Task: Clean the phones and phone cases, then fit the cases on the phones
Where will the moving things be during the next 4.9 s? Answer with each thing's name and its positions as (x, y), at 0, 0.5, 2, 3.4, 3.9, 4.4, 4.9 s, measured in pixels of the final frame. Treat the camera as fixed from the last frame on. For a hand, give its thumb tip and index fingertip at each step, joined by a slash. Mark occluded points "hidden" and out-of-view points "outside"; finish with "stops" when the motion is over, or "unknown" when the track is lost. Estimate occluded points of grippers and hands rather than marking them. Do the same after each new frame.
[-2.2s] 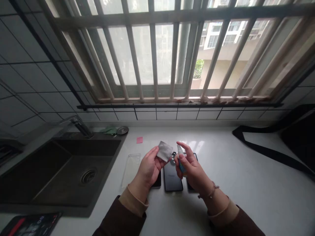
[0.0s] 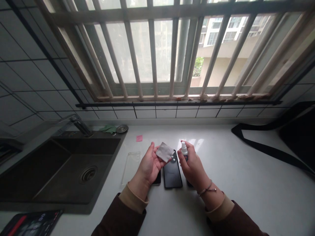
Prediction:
gray cleaning cloth: (165, 152) (163, 153) (176, 154) (176, 161) (185, 146) (175, 149) (171, 151)
small spray bottle: (185, 152) (177, 134) (170, 136) stops
clear phone case: (131, 168) (131, 168) (131, 168) (169, 156) (168, 160) (174, 169) (174, 168)
left hand: (155, 143)/(164, 145) (157, 146)/(161, 146) (159, 149)/(161, 149) (162, 145)/(170, 149) (160, 147)/(168, 144) (168, 151)/(180, 151) (166, 151)/(179, 149)
right hand: (179, 152)/(182, 142) (172, 135)/(175, 133) (178, 148)/(174, 152) (182, 152)/(176, 157) (191, 143)/(185, 145) (179, 154)/(172, 148) (175, 159)/(166, 155)

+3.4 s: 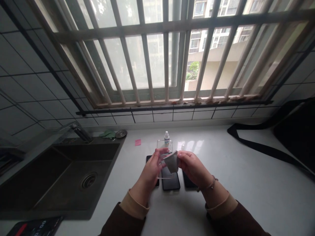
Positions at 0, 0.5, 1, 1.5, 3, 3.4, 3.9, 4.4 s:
gray cleaning cloth: (172, 162) (181, 148) (171, 150) (167, 153) (161, 171) (178, 150) (169, 151) (171, 152)
clear phone case: (165, 157) (165, 161) (170, 170) (170, 168) (161, 160) (163, 160) (171, 169) (171, 172)
left hand: (159, 148)/(167, 151) (157, 150)/(166, 147) (165, 153)/(176, 153) (163, 153)/(175, 150) (155, 148)/(163, 148) (156, 148)/(163, 149) (167, 154)/(171, 149) (168, 155)/(179, 156)
right hand: (177, 153)/(172, 158) (187, 144)/(181, 146) (175, 156)/(168, 150) (172, 161)/(163, 157) (166, 174)/(159, 174) (184, 147)/(178, 147) (172, 159)/(166, 153) (175, 155)/(168, 150)

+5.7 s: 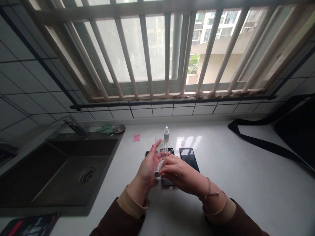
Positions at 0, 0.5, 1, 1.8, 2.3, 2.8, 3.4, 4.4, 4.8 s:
gray cleaning cloth: (159, 171) (163, 167) (186, 145) (188, 141) (170, 148) (164, 161) (173, 163) (180, 151) (185, 144)
clear phone case: (160, 158) (159, 156) (168, 167) (168, 163) (170, 167) (160, 156) (161, 160) (163, 158) (169, 162)
left hand: (154, 145)/(161, 141) (152, 144)/(158, 140) (162, 148)/(170, 147) (160, 146)/(165, 144) (167, 149)/(172, 146) (155, 143)/(158, 140) (163, 148)/(162, 145) (155, 145)/(161, 139) (162, 148)/(169, 146)
right hand: (161, 176)/(159, 179) (165, 170)/(166, 173) (190, 144)/(186, 144) (192, 141)/(186, 141) (174, 154)/(169, 151) (170, 166)/(169, 170) (178, 158)/(173, 161) (185, 143)/(179, 145) (186, 142)/(186, 143)

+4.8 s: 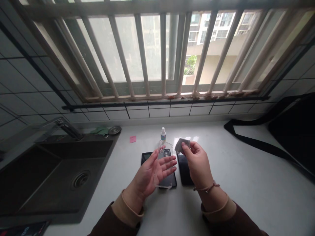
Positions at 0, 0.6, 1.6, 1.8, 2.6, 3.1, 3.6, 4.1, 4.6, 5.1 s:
gray cleaning cloth: (182, 146) (176, 149) (168, 154) (174, 162) (167, 150) (156, 165) (175, 150) (163, 159) (166, 165) (164, 152)
clear phone case: (165, 165) (167, 169) (165, 170) (166, 176) (166, 167) (156, 159) (157, 160) (157, 163) (152, 156) (162, 172)
left hand: (158, 150)/(165, 147) (161, 152)/(171, 152) (168, 158)/(169, 156) (173, 165)/(174, 164) (160, 152)/(173, 153) (148, 150)/(161, 148) (149, 147)/(162, 147) (150, 150)/(163, 149) (143, 146)/(155, 143) (160, 154)/(177, 158)
right hand: (183, 143)/(182, 144) (176, 150)/(170, 148) (173, 154)/(168, 152) (174, 150)/(173, 152) (170, 156)/(163, 154) (162, 170)/(156, 167) (182, 148)/(179, 149) (168, 161)/(162, 160) (173, 155)/(169, 160) (172, 156)/(165, 148)

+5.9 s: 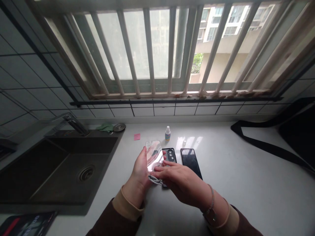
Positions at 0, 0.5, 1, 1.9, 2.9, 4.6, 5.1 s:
gray cleaning cloth: (156, 179) (170, 151) (155, 177) (166, 157) (162, 167) (169, 154) (154, 185)
clear phone case: (155, 158) (166, 167) (154, 158) (155, 155) (136, 153) hidden (154, 160)
left hand: (148, 147)/(159, 145) (160, 149)/(175, 150) (149, 147)/(158, 143) (148, 146)/(154, 142) (130, 149)/(141, 144) unknown
right hand: (164, 180)/(153, 179) (178, 158)/(171, 150) (165, 179)/(155, 176) (172, 162)/(168, 161) (167, 163)/(164, 168) (178, 159)/(171, 153) (165, 184)/(154, 183)

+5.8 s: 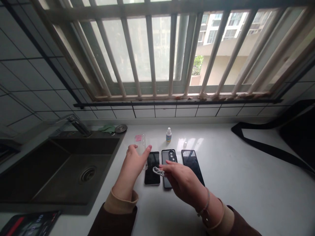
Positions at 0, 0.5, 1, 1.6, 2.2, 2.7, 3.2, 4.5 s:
gray cleaning cloth: (158, 171) (164, 165) (165, 163) (172, 160) (172, 159) (182, 150) (169, 156) (165, 154)
clear phone case: (143, 151) (131, 164) (131, 164) stops
lilac phone with black screen: (153, 168) (153, 168) (153, 168) (152, 166) (152, 166) (165, 169) (170, 169) (162, 171)
left hand: (149, 147)/(139, 147) (141, 158)/(128, 156) (141, 158)/(128, 151) (158, 165)/(150, 154) (157, 164)/(148, 153) (169, 167)/(174, 161) (167, 153)/(175, 154) (162, 151)/(170, 152)
right hand: (166, 175)/(160, 172) (171, 167)/(166, 165) (173, 165)/(169, 164) (180, 162)/(176, 160) (179, 161)/(175, 159) (188, 150)/(185, 150) (177, 162)/(170, 157) (172, 163)/(165, 157)

